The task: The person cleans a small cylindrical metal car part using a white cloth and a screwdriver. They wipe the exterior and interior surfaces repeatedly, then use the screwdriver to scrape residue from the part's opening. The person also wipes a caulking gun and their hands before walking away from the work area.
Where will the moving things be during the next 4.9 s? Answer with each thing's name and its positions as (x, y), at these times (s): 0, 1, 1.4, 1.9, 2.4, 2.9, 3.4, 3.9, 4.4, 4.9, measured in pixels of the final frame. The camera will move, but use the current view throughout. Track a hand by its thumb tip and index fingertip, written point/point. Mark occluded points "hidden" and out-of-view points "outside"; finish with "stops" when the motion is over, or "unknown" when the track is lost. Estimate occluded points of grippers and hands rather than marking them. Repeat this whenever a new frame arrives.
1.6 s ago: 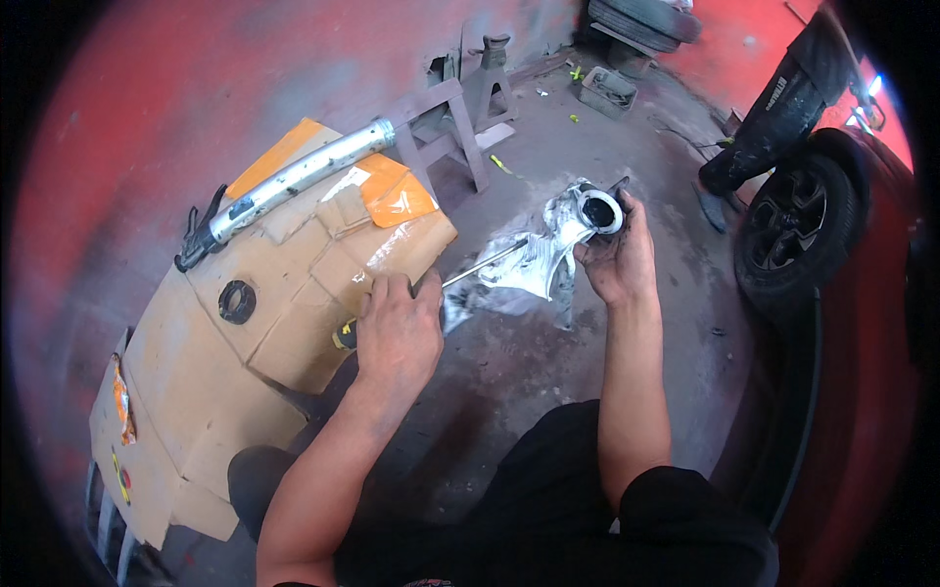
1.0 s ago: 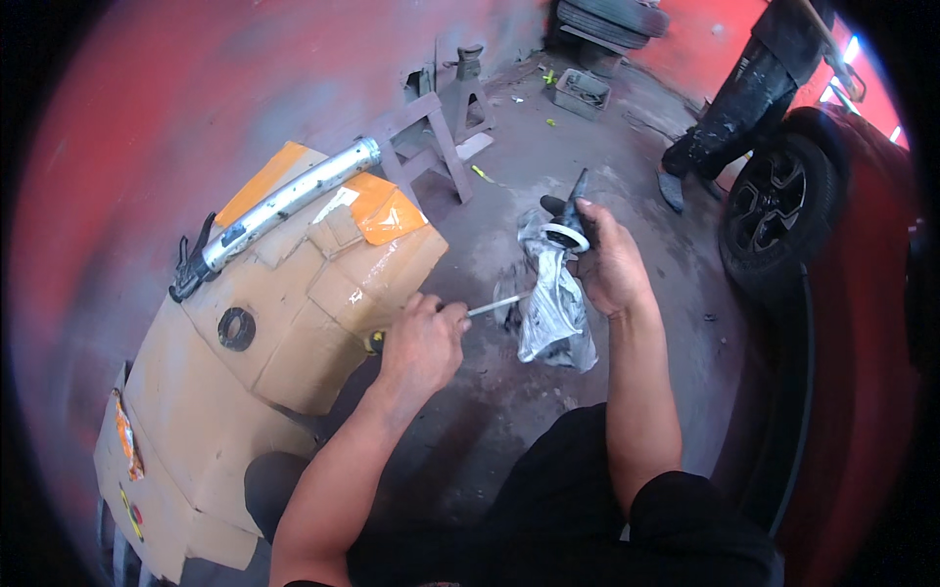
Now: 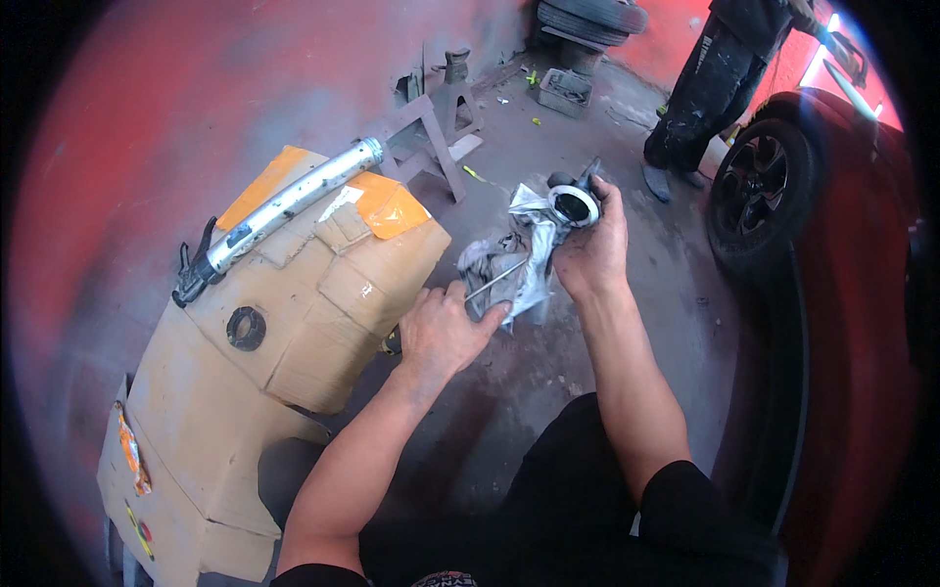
black conical nozzle with metal rim: (576, 203) (627, 184) (642, 198) (533, 239) (503, 235) (528, 221) (513, 234) (503, 247) (457, 282) (467, 296)
stained white cloth: (517, 261) (521, 289) (526, 244) (477, 234) (458, 236) (495, 258) (463, 324) (492, 327) (460, 372) (450, 323)
screwdriver with black and yellow handle: (461, 302) (476, 295) (434, 341) (444, 344) (447, 359) (504, 343) (497, 340) (461, 361) (425, 462) hidden
left hand: (505, 313)/(458, 299) (488, 297)/(472, 318) (470, 255)/(464, 305) (475, 255)/(484, 318) (478, 264)/(479, 309) (460, 276)/(438, 241) (453, 280)/(451, 270) (471, 303)/(456, 282) (437, 342)/(423, 325) (446, 359)/(446, 318)
right hand: (597, 180)/(563, 177) (648, 162)/(620, 155) (660, 173)/(627, 171) (543, 216)/(517, 221) (515, 216)/(491, 220) (531, 205)/(509, 211) (515, 216)/(490, 224) (515, 221)/(494, 227) (464, 262)/(446, 273) (472, 272)/(457, 286)

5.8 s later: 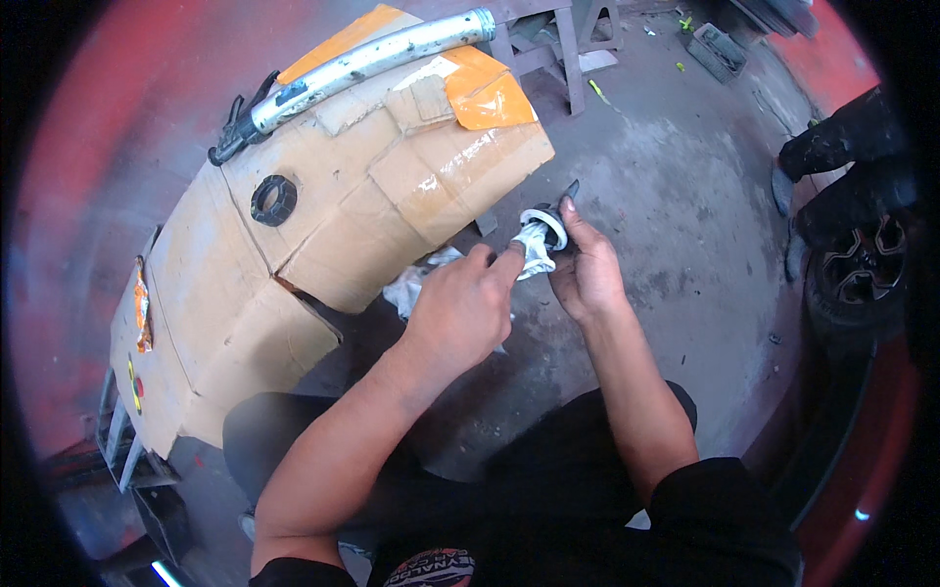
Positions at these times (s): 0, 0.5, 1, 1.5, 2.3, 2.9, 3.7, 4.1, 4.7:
black conical nozzle with metal rim: (548, 222) (570, 204) (600, 200) (592, 182) (501, 236) (494, 278) (536, 305) (536, 288) (529, 288)
stained white cloth: (521, 257) (513, 270) (498, 296) (489, 309) (473, 239) (448, 302) (424, 278) (436, 347) (401, 337)
left hand: (502, 290)/(516, 254) (498, 275)/(496, 231) (500, 300)/(492, 282) (509, 263)/(491, 261) (488, 282)/(480, 230) (455, 316)/(460, 292) (418, 284)/(425, 288) (406, 306)/(440, 303) (451, 354)/(462, 313)
right hand: (570, 200)/(541, 212) (593, 193)/(567, 191) (626, 189)/(595, 187) (625, 166)/(594, 171) (524, 208)/(496, 217) (522, 268)/(495, 260) (554, 303)/(528, 289) (576, 281)/(535, 275) (568, 280)/(531, 277)

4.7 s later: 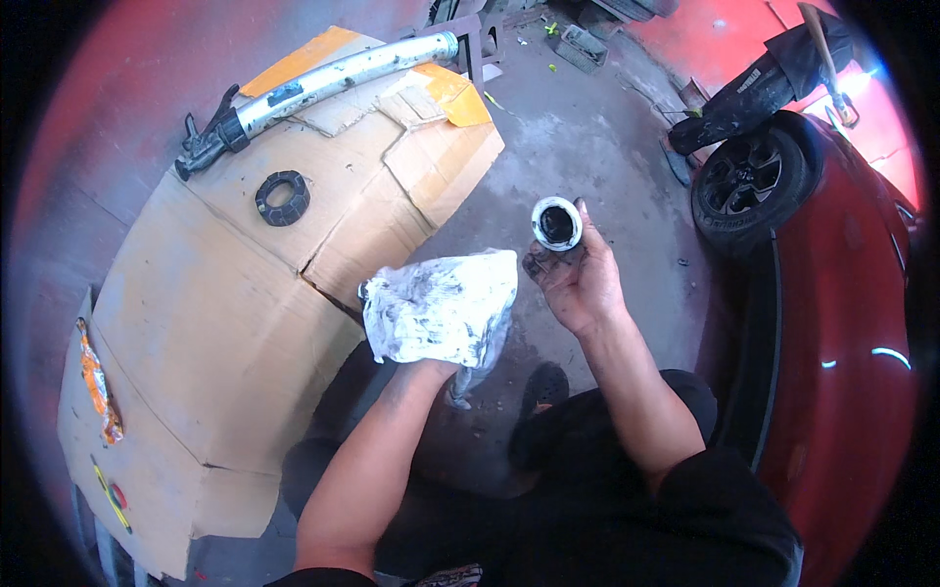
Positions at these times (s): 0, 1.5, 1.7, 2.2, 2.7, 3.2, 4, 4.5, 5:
black conical nozzle with metal rim: (557, 223) (545, 230) (530, 250) (518, 266) (534, 272) (576, 248) (549, 228) (526, 229) (576, 211)
stained white cloth: (441, 308) (420, 291) (443, 291) (446, 298) (465, 305) (399, 274) (468, 298) (468, 314) (443, 293)
left hand: (496, 304)/(493, 268) (471, 262)/(470, 245) (499, 263)/(493, 253) (506, 275)/(488, 264) (516, 286)/(508, 281) (456, 253)/(445, 230) (448, 269)/(492, 241) (534, 288)/(530, 270) (439, 250)/(457, 235)
right hand: (585, 208)/(554, 216) (560, 216)/(538, 221) (545, 220)/(526, 229) (522, 235)/(504, 246) (542, 243)/(513, 255) (583, 216)/(554, 223) (570, 195)/(522, 213) (538, 197)/(509, 227) (577, 191)/(544, 200)

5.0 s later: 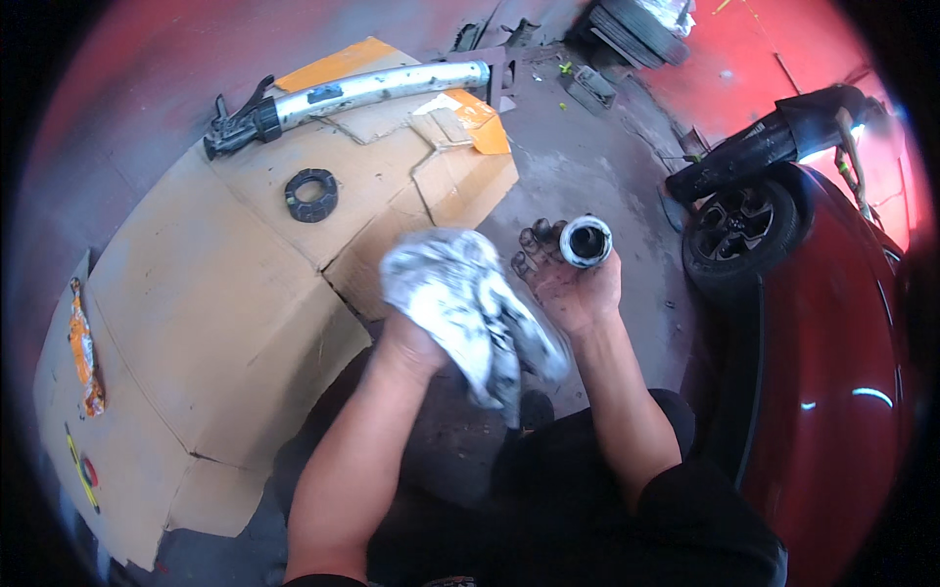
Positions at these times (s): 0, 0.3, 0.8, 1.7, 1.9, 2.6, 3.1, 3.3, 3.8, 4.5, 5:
black conical nozzle with metal rim: (586, 242) (567, 242) (552, 238) (576, 240) (566, 219) (486, 218) (478, 240) (501, 224) (464, 236) (502, 226) (497, 239)
stained white cloth: (463, 305) (439, 277) (485, 300) (431, 267) (425, 264) (438, 269) (444, 293) (396, 274) (386, 270) (392, 260) (435, 272)
left hand: (464, 264)/(481, 252) (486, 276)/(489, 241) (546, 313)/(535, 269) (473, 250)/(465, 234) (473, 243)/(475, 225) (499, 242)/(473, 213) (472, 250)/(450, 231) (426, 256)/(389, 215) (448, 276)/(422, 228) (395, 257)/(390, 235) (481, 257)/(484, 246)
right hand: (588, 223)/(559, 229) (578, 223)/(548, 231) (563, 224)/(525, 231) (575, 216)/(554, 229) (579, 199)/(550, 212) (503, 196)/(457, 218) (496, 202)/(469, 224) (509, 195)/(489, 213) (470, 210)/(432, 223) (517, 195)/(490, 211) (514, 193)/(479, 220)

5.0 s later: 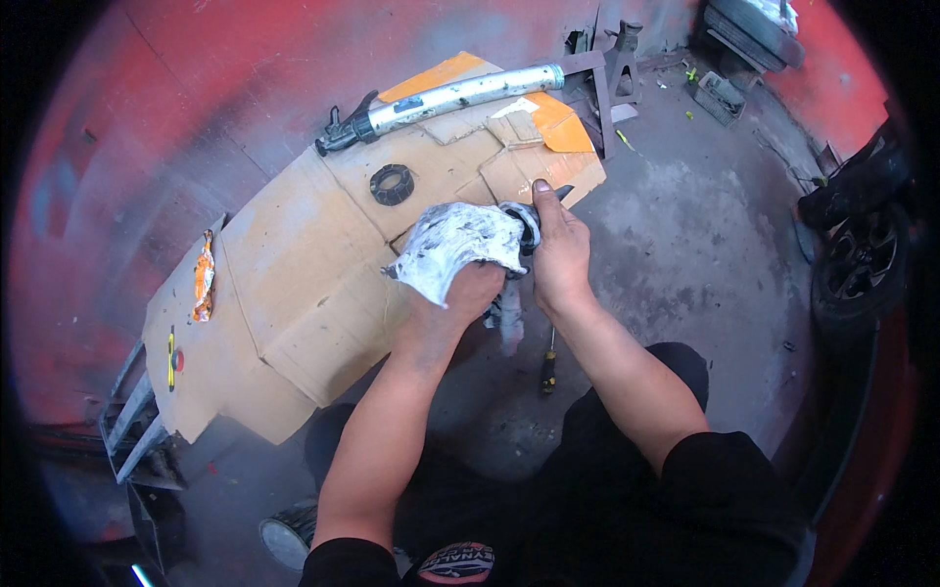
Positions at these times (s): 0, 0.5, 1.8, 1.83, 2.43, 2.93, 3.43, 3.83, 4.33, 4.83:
black conical nozzle with metal rim: (529, 225) (516, 238) (543, 219) (540, 220) (545, 209) (532, 206) (551, 208) (550, 218) (544, 198) (612, 184)
stained white cloth: (458, 247) (469, 254) (497, 252) (492, 253) (467, 244) (501, 254) (527, 279) (518, 268) (532, 273) (485, 243)
left hand: (504, 238)/(509, 228) (508, 253)/(498, 242) (524, 264)/(531, 247) (523, 263)/(529, 250) (496, 265)/(508, 235) (518, 277)/(526, 246) (547, 310)/(561, 241) (531, 283)/(544, 260) (544, 271)/(549, 241) (504, 245)/(512, 210)
right hand: (541, 181)/(514, 206) (518, 201)/(517, 239) (550, 187)/(529, 218) (549, 187)/(528, 219) (555, 171)/(528, 190) (535, 175)/(517, 208) (557, 175)/(533, 212) (543, 189)/(533, 220) (553, 198)/(533, 187) (620, 186)/(594, 171)

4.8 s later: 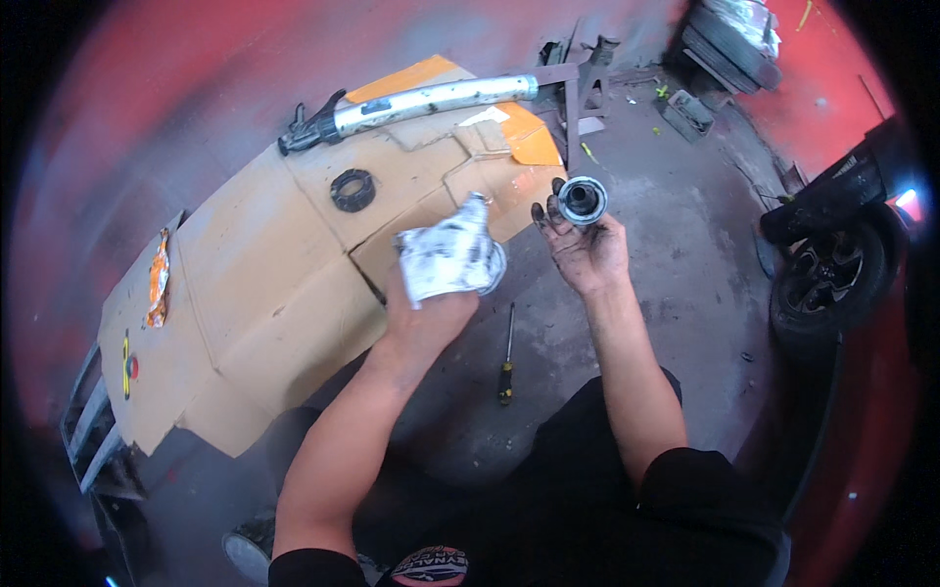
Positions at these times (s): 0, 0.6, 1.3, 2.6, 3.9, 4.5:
black conical nozzle with metal rim: (582, 200) (537, 206) (528, 208) (529, 218) (553, 202) (530, 214)
stained white cloth: (449, 255) (481, 255) (496, 274) (467, 257) (439, 233) (486, 272)
left hand: (468, 258)/(479, 222) (498, 268)/(500, 246) (503, 273)/(512, 249) (507, 286)/(508, 252) (434, 211)/(431, 196) (499, 229)/(497, 230)
right hand: (590, 202)/(565, 186) (559, 191)/(532, 182) (549, 198)/(524, 191) (537, 206)/(519, 207) (593, 181)/(548, 186) (569, 179)/(533, 182)

